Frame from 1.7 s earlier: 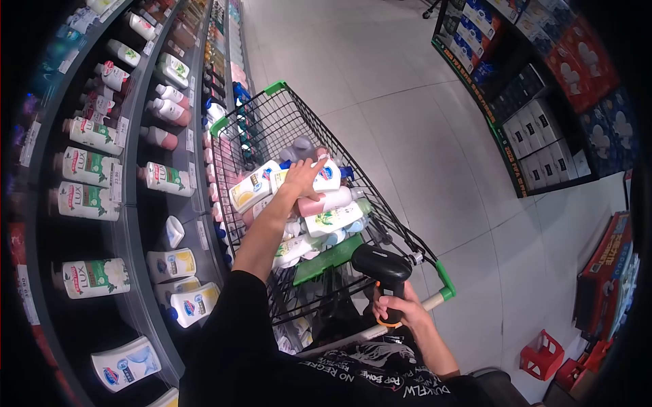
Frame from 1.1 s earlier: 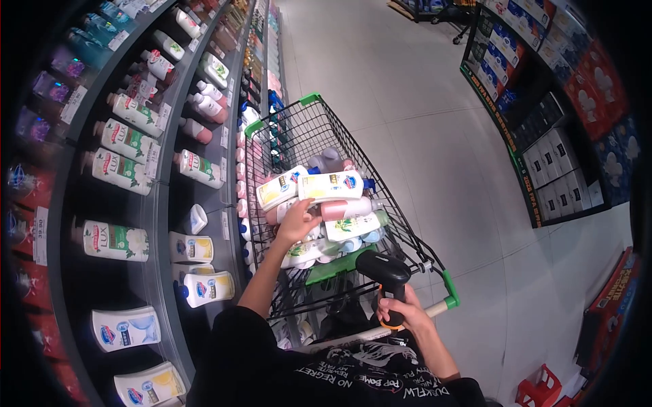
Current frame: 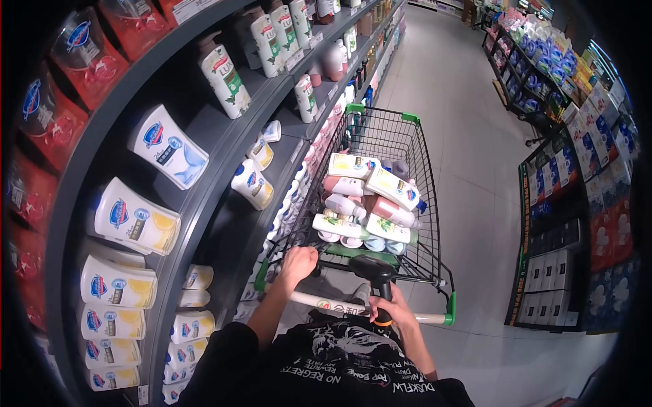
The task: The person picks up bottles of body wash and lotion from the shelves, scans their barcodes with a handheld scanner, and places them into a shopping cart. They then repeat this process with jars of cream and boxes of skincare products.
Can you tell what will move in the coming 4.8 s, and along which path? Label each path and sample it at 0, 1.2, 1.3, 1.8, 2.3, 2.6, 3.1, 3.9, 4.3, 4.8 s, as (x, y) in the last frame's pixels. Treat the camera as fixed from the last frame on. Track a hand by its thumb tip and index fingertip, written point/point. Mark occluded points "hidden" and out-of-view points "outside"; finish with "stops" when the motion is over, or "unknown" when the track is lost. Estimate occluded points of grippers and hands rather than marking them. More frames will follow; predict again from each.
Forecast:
shopping cart with green corners: (369, 214) (338, 267) (334, 271) (328, 296) stops
black handheld barcode scanner: (374, 278) (283, 333) (274, 340) (261, 369) (253, 385) (252, 389) (247, 394) outside outside (314, 400)
white lavender body wash pump bottle: hidden (170, 388) (170, 388) (170, 388) (167, 390) (171, 391) outside outside (248, 355) (291, 314)
left hand: (313, 252)/(314, 254) (268, 313)/(267, 308) (264, 320)/(264, 315) (187, 382)/(178, 390) (174, 370)/(168, 393) (179, 375)/(172, 391) outside/(178, 404) (218, 404)/(252, 395) (259, 373)/(255, 341) (285, 322)/(305, 309)
right hand: (369, 300)/(370, 286) (287, 355)/(281, 333) (279, 361)/(271, 340) (269, 388)/(261, 371) (258, 401)/(253, 383) (257, 404)/(251, 385) outside/(248, 392) outside outside/(316, 406) outside/(310, 405)

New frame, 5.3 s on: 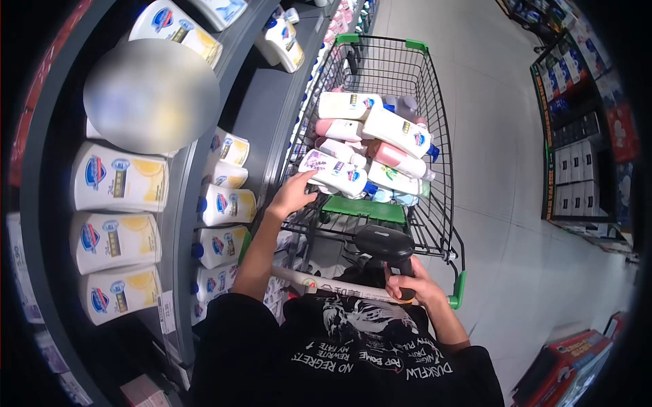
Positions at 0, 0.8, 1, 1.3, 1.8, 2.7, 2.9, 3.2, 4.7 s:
shopping cart with green corners: (369, 168) (369, 168) (369, 168) (369, 168) (369, 168) (369, 168) (369, 168) (369, 168) (346, 197)
black handheld barcode scanner: (385, 248) (332, 261) (340, 258) (337, 260) (333, 266) (398, 301) (428, 278) (442, 266) (342, 280)
white lavender body wash pump bottle: (214, 282) (219, 279) (216, 277) (217, 281) (235, 336) (300, 230) (350, 183) (378, 202) (402, 181)
left hand: (313, 195)/(315, 172) (226, 271)/(205, 292) (214, 261)/(203, 289) (218, 268)/(206, 294) (236, 358)/(195, 325) (286, 249)/(314, 216) (365, 225)/(356, 159) (381, 225)/(405, 186) (301, 239)/(296, 229)
right hand: (391, 282)/(384, 264) (346, 289)/(330, 266) (352, 286)/(336, 263) (349, 287)/(332, 263) (346, 294)/(329, 272) (405, 335)/(391, 303) (428, 317)/(415, 293) (439, 302)/(430, 286) (354, 310)/(347, 287)

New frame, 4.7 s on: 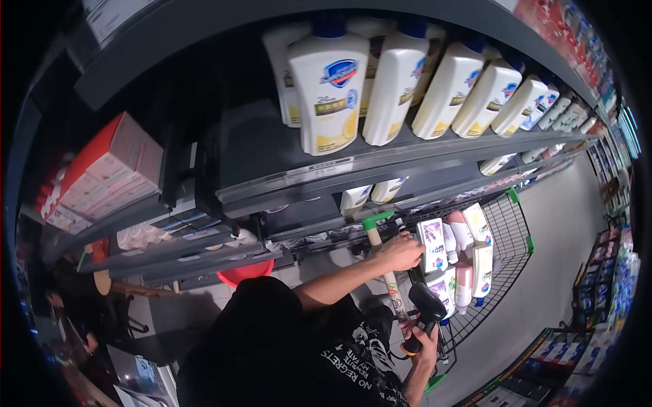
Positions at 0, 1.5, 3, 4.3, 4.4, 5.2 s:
shopping cart with green corners: (448, 270) (380, 290) stops
black handheld barcode scanner: (427, 307) (371, 332) (297, 349) (321, 359) (319, 357) (265, 341)
small pale pink cream jar: hidden (142, 215) (200, 281) (341, 251) (340, 247) (328, 250)
left hand: (415, 259)/(418, 251) (245, 308)/(243, 303) (163, 301)/(175, 266) (329, 275)/(354, 269) (326, 268)/(350, 265) (141, 252)/(132, 246)
right hand: (414, 329)/(417, 313) (353, 351)/(364, 335) (276, 360)/(288, 355) (294, 370)/(309, 356) (292, 369)/(307, 355) (245, 358)/(259, 340)

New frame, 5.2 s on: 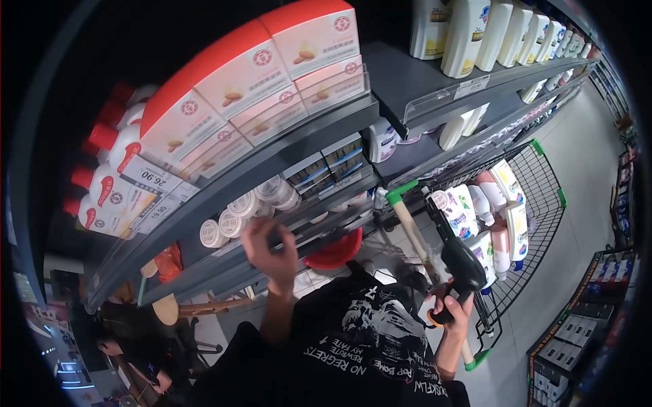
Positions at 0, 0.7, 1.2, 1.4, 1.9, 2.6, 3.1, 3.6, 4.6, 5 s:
black handheld barcode scanner: (463, 271) (414, 270) (417, 274) (423, 280) (442, 306) (481, 299) (498, 303) (496, 296) (471, 258) (449, 274)
small pale pink cream jar: (242, 205) (236, 209) (309, 258) (355, 259) (400, 249) (482, 248) (492, 199) (459, 194) (446, 197) (441, 198)
left hand: (283, 229)/(272, 221) (259, 210)/(229, 195) (291, 256)/(334, 226) (322, 239)/(382, 231) (376, 226)/(412, 226) (458, 255)/(465, 231) (473, 210)/(492, 191) (446, 209)/(458, 205) (301, 178)/(285, 155) (310, 181)/(293, 160)
right hand: (447, 299)/(449, 277) (402, 303)/(403, 279) (405, 305)/(405, 278) (408, 310)/(412, 287) (423, 336)/(428, 311) (462, 329)/(466, 302) (487, 328)/(488, 298) (488, 321)/(486, 292) (467, 285)/(459, 256) (443, 302)/(435, 274)

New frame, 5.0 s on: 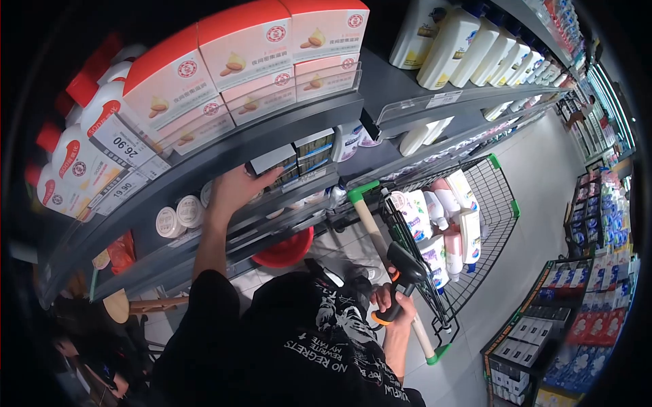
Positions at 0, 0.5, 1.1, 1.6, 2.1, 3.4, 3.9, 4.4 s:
black handheld barcode scanner: (405, 269) (408, 271) (397, 288) (448, 289) (460, 293) (452, 291) (449, 290) (404, 285)
dark skincare box with blue stripe: (273, 165) (338, 235) (367, 231) (416, 194) stops
dark skincare box with blue stripe: (314, 150) (314, 150) (314, 150) (314, 150) (314, 150) (314, 148) (339, 171) (379, 237)
left hand: (280, 174)/(264, 153) (332, 233)/(333, 203) (364, 203)/(373, 215) (423, 183)/(420, 173) (415, 209)/(425, 186) (330, 153)/(309, 131) (348, 189)/(343, 145) (373, 207)/(393, 222)
right hand: (401, 295)/(391, 269) (396, 300)/(392, 274) (382, 315)/(388, 290) (436, 307)/(434, 288) (450, 311)/(449, 287) (442, 310)/(440, 286) (436, 309)/(438, 283) (387, 315)/(397, 289)

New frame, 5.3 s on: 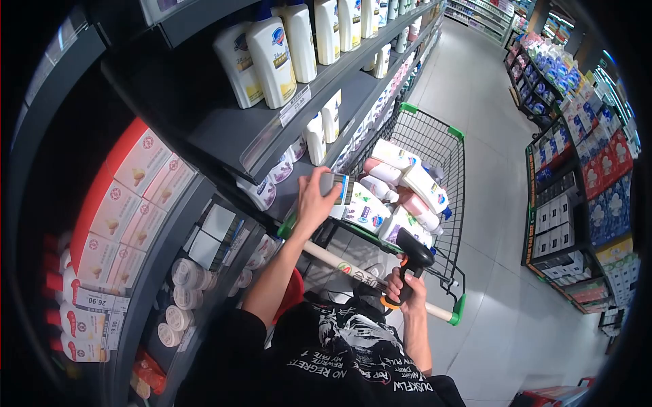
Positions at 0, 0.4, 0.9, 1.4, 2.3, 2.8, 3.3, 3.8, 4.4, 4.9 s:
black handheld barcode scanner: (413, 254) (417, 255) (407, 249) (379, 244) (380, 245) (380, 246) (351, 307) (340, 306) (379, 260) (433, 232)
dark skincare box with blue stripe: (335, 188) (332, 201) (325, 200) stops
white lotion bottle with red cap: hidden hidden hidden hidden (245, 282) (259, 288) (293, 268) (277, 267) (316, 220) (390, 182)
left hand: (338, 188)/(328, 170) (341, 209)/(334, 184) (285, 253)/(281, 247) (259, 290)/(244, 286) (251, 280)/(242, 280) (259, 290)/(253, 285) (272, 238)/(287, 245) (273, 227)/(282, 243) (289, 193)/(306, 205) (396, 189)/(395, 181)
right hand: (408, 276)/(399, 257) (412, 276)/(403, 255) (411, 271)/(396, 254) (382, 264)/(367, 246) unknown

